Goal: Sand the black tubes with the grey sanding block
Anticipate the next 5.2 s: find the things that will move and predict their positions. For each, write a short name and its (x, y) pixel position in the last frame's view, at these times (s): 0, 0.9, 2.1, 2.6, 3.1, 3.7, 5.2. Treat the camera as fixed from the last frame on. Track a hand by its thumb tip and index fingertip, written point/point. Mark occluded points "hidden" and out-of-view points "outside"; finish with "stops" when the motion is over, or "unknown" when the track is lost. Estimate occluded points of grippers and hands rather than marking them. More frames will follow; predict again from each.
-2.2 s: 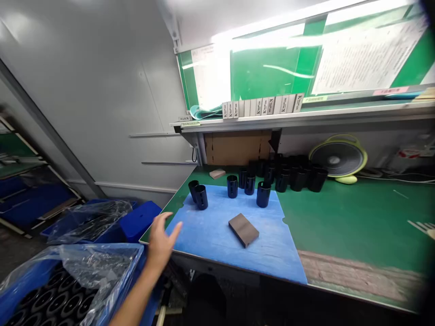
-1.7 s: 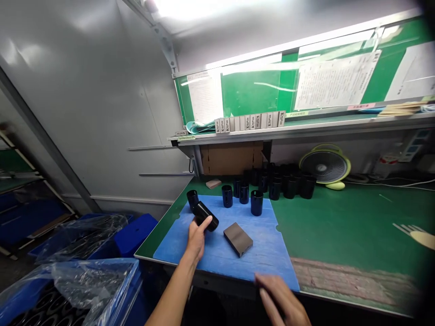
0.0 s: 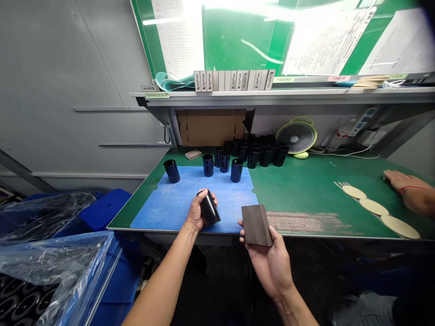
black tube: (209, 208) (215, 208) hidden hidden (217, 210) (207, 199) hidden
grey sanding block: (257, 225) (245, 212) (219, 181) (220, 180) (250, 199) (244, 205) (204, 181)
left hand: (207, 190)/(210, 191) (210, 182)/(222, 192) (209, 188)/(213, 193) (210, 189)/(213, 193) (210, 186)/(221, 199) (194, 178)/(206, 182) unknown
right hand: (269, 224)/(250, 216) (249, 221)/(251, 201) (215, 202)/(212, 185) (216, 201)/(213, 183) (243, 201)/(253, 182) (241, 214)/(251, 195) (205, 204)/(200, 188)

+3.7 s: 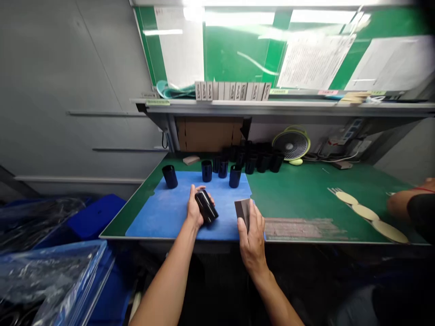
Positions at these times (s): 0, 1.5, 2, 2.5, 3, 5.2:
grey sanding block: (243, 213) (202, 188) (205, 194) (211, 223) (199, 165) (227, 180)
right hand: (241, 222)/(251, 203) (205, 212)/(200, 196) (206, 213)/(202, 196) (204, 213)/(201, 196) (202, 175)/(203, 163) (227, 181)/(232, 167)

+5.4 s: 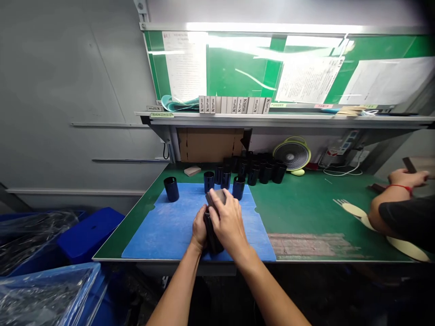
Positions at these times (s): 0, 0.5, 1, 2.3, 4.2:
black tube: (211, 234) (210, 228) (210, 227) (209, 212) (211, 227)
grey sanding block: (217, 198) (221, 224) (221, 222) (217, 219) (209, 175)
right hand: (216, 211)/(216, 192) (215, 226)/(210, 206) (215, 230)/(210, 211) (215, 241)/(211, 221) (212, 186)/(212, 173)

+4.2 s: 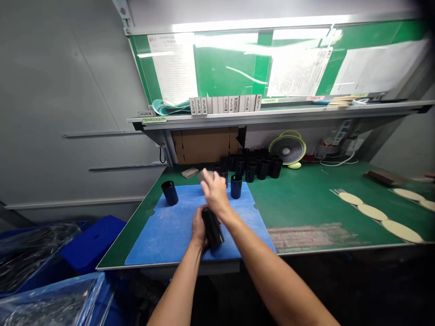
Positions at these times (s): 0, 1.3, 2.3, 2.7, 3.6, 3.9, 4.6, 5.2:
black tube: (212, 228) (212, 239) (223, 224) (216, 228) (216, 234) (219, 232) (220, 239) (222, 239)
grey sanding block: (206, 177) (210, 191) (219, 262) (234, 279) (227, 225) (230, 219) (233, 226) (240, 230)
left hand: (205, 206)/(212, 207) (206, 205)/(214, 208) (207, 207)/(217, 207) (204, 200)/(218, 208) (209, 208)/(218, 213) (214, 210)/(223, 215) (216, 217)/(223, 224) (215, 220)/(218, 223)
right hand: (209, 188)/(209, 175) (206, 201)/(207, 188) (216, 279)/(219, 241) (235, 291)/(232, 251) (219, 227)/(218, 207) (226, 228)/(224, 207) (232, 248)/(229, 225) (230, 236)/(227, 214)

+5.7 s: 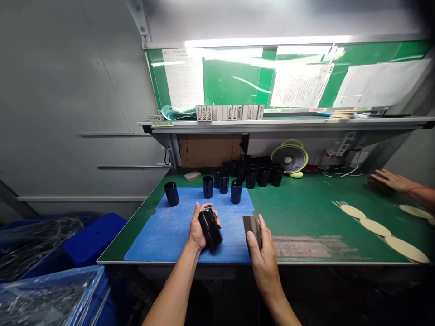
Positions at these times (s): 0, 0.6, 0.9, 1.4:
grey sanding block: (253, 232) (217, 240) (216, 243) (205, 191)
right hand: (250, 237)/(259, 219) (213, 241)/(216, 221) (209, 245)/(210, 224) (205, 193)/(212, 180)

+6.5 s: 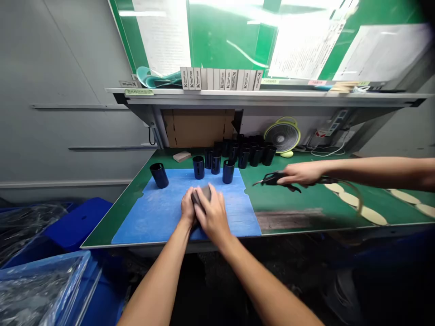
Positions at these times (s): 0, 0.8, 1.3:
grey sanding block: (203, 197) (211, 222) (201, 198)

